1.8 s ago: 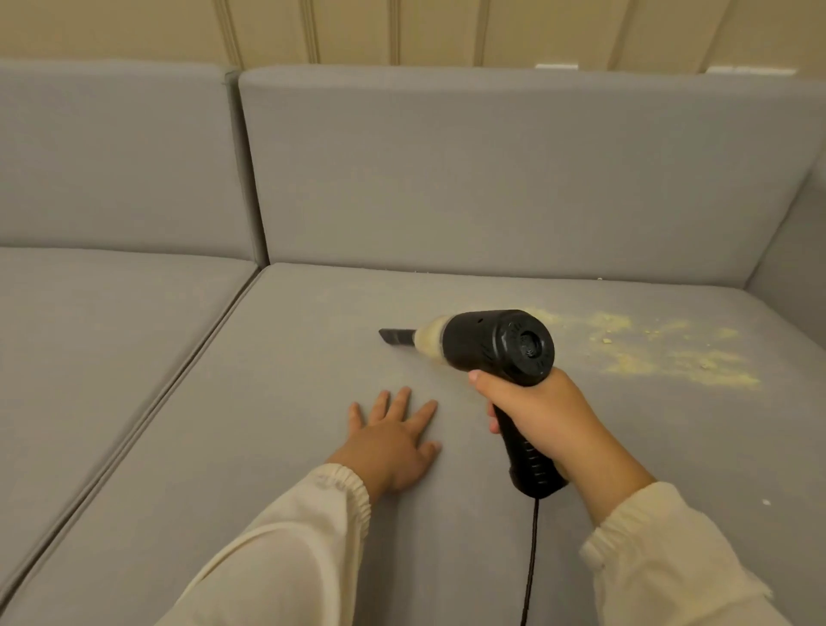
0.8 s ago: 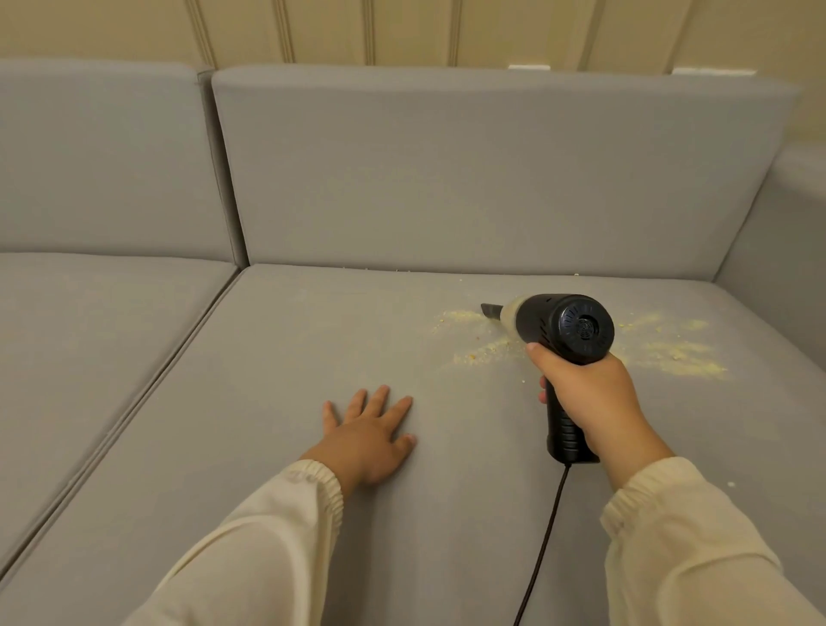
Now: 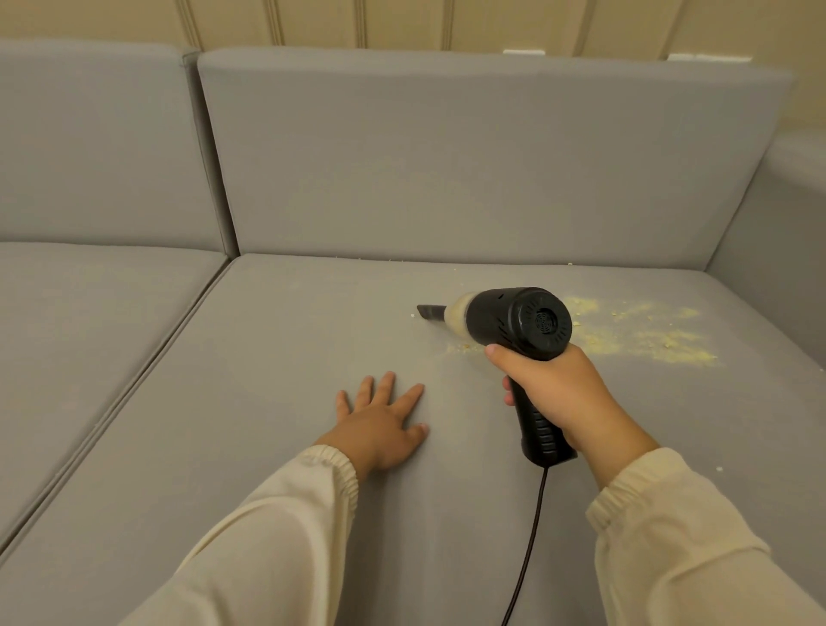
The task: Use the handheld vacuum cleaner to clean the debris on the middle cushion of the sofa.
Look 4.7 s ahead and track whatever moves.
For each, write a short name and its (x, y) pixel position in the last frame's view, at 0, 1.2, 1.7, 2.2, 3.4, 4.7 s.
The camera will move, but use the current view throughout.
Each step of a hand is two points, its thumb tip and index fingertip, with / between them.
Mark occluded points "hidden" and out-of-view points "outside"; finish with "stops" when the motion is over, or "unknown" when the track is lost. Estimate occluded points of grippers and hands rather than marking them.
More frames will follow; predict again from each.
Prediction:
black handheld vacuum cleaner: (518, 323) (571, 349) (611, 380) (616, 379) (621, 310) (613, 319)
left hand: (426, 420)/(420, 380) (474, 436)/(467, 392) (491, 441)/(485, 397) (490, 439)/(484, 396) (495, 430)/(487, 391) (502, 432)/(495, 393)
right hand: (490, 346)/(499, 354) (542, 375)/(550, 389) (581, 421)/(593, 436) (587, 410)/(600, 420) (589, 332)/(599, 341) (582, 341)/(591, 346)

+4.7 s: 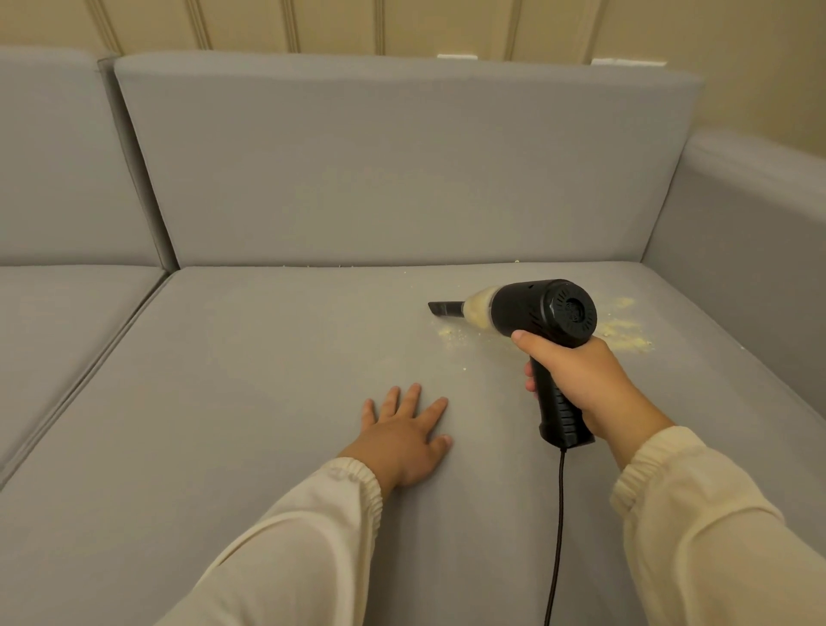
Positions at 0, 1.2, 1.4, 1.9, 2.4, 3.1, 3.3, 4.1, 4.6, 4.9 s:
black handheld vacuum cleaner: (542, 312) (535, 277) (530, 288) (546, 340) (570, 348) (589, 366) (572, 360) (653, 403) (701, 429) (678, 370)
left hand: (449, 432)/(443, 393) (442, 427)/(437, 390) (442, 425)/(436, 387) (448, 443)/(444, 402) (458, 465)/(447, 420) (475, 482)/(453, 429) (477, 478)/(455, 423) (502, 474)/(488, 424) (526, 477)/(510, 427) (523, 458)/(509, 414)
right hand: (514, 336)/(525, 340) (507, 300)/(521, 306) (503, 312)/(516, 318) (521, 373)/(529, 384) (538, 375)/(547, 384) (555, 394)/(564, 404) (543, 393)/(551, 405) (626, 448)/(628, 446) (673, 478)/(682, 490) (646, 402)/(653, 419)

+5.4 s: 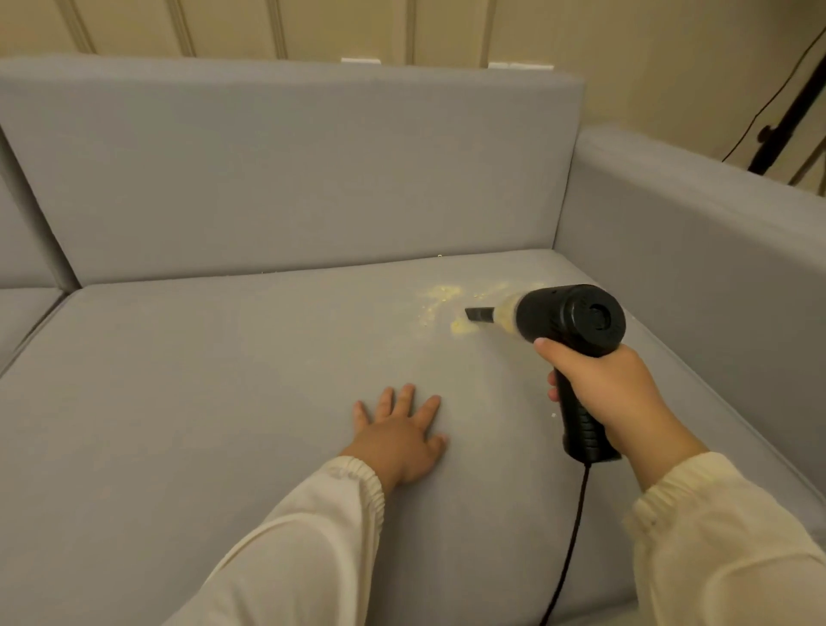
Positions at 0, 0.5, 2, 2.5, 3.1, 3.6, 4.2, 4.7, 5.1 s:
black handheld vacuum cleaner: (568, 319) (570, 341) (521, 298) (535, 304) (553, 323) (533, 337) (539, 335) (500, 354) (485, 331)
left hand: (445, 431)/(435, 392) (455, 440)/(447, 399) (445, 433)/(436, 392) (446, 432)/(437, 391) (446, 432)/(438, 392) (446, 433)/(438, 393) (447, 434)/(438, 391) (441, 439)/(433, 397) (427, 441)/(419, 399)
right hand: (539, 346)/(549, 352) (543, 369)/(551, 376) (494, 317)/(503, 329) (507, 326)/(517, 337) (523, 348)/(531, 362) (508, 369)/(514, 379) (517, 371)/(528, 386) (482, 391)/(493, 411) (464, 360)/(476, 380)

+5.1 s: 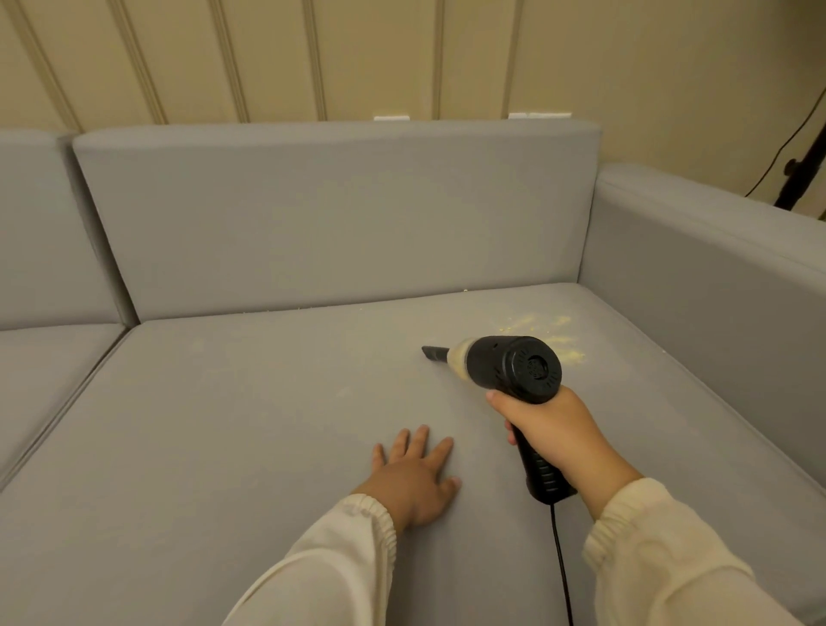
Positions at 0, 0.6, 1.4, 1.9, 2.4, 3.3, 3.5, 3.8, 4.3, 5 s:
black handheld vacuum cleaner: (512, 367) (511, 370) (398, 286) (401, 330) (425, 402) (353, 365) (314, 358) (307, 390) (437, 398) (636, 325)
left hand: (456, 474)/(448, 432) (457, 477)/(450, 435) (379, 461)/(371, 422) (376, 461)/(370, 422) (341, 477)/(334, 437) (251, 483)/(240, 447) (252, 484)/(242, 447) (280, 483)/(273, 443) (379, 477)/(372, 435) (515, 447)/(508, 410)
right hand: (493, 395)/(504, 415) (488, 397)/(498, 419) (379, 308)/(390, 314) (384, 359)/(392, 368) (404, 443)/(420, 462) (333, 397)/(352, 412) (296, 391)/(316, 405) (292, 428)/(317, 443) (422, 442)/(442, 460) (602, 346)/(613, 358)

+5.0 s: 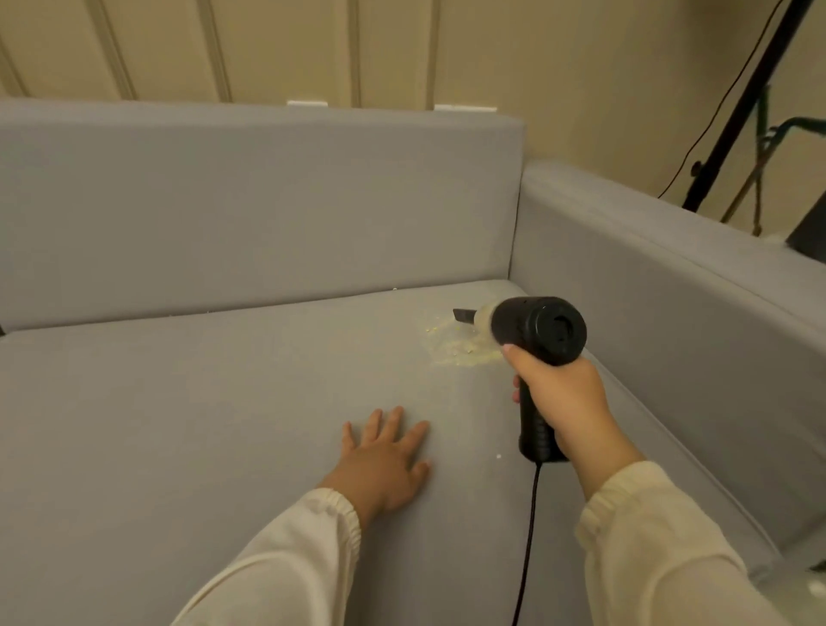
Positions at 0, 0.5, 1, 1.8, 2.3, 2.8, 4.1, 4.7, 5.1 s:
black handheld vacuum cleaner: (537, 328) (494, 323) (497, 336) (436, 335) (438, 299) (514, 328) (503, 318) (521, 327) (517, 354)
left hand: (427, 457)/(424, 417) (414, 451)/(408, 413) (414, 452)/(408, 414) (399, 450)/(391, 414) (402, 450)/(392, 412) (416, 458)/(411, 419) stops
right hand: (504, 351)/(515, 363) (472, 348)/(481, 353) (475, 362)/(483, 368) (421, 364)/(430, 376) (420, 322)/(428, 327) (484, 346)/(493, 355) (483, 341)/(490, 348) (499, 350)/(506, 360) (492, 379)/(498, 398)

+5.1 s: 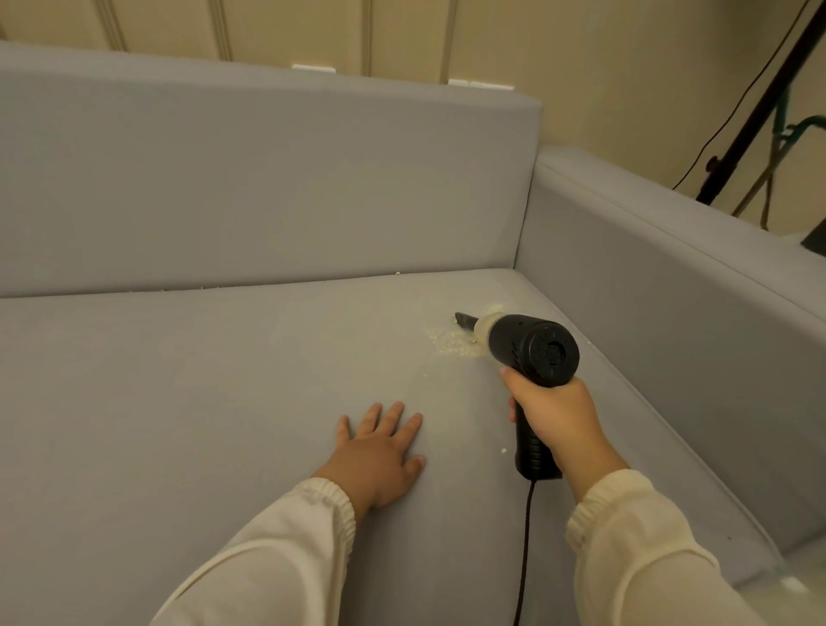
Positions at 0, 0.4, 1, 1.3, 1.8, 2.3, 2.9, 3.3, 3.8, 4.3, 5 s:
black handheld vacuum cleaner: (532, 347) (541, 350) (531, 355) (525, 366) (526, 361) (518, 368) (538, 370) (563, 379) (546, 384) (549, 396) (603, 390)
left hand: (423, 450)/(419, 408) (419, 452)/(416, 411) (422, 455)/(417, 411) (424, 459)/(417, 411) (423, 458)/(417, 411) (423, 458)/(417, 412) (423, 459)/(416, 413) (431, 476)/(424, 427) (437, 475)/(427, 428) (456, 467)/(446, 425) (466, 467)/(459, 426)
right hand: (504, 373)/(509, 392) (509, 372)/(514, 382) (500, 379)/(507, 394) (491, 391)/(500, 409) (495, 385)/(506, 397) (490, 394)/(501, 411) (513, 399)/(519, 415) (532, 408)/(539, 415) (521, 416)/(528, 425) (527, 434)/(534, 448) (573, 421)/(579, 432)

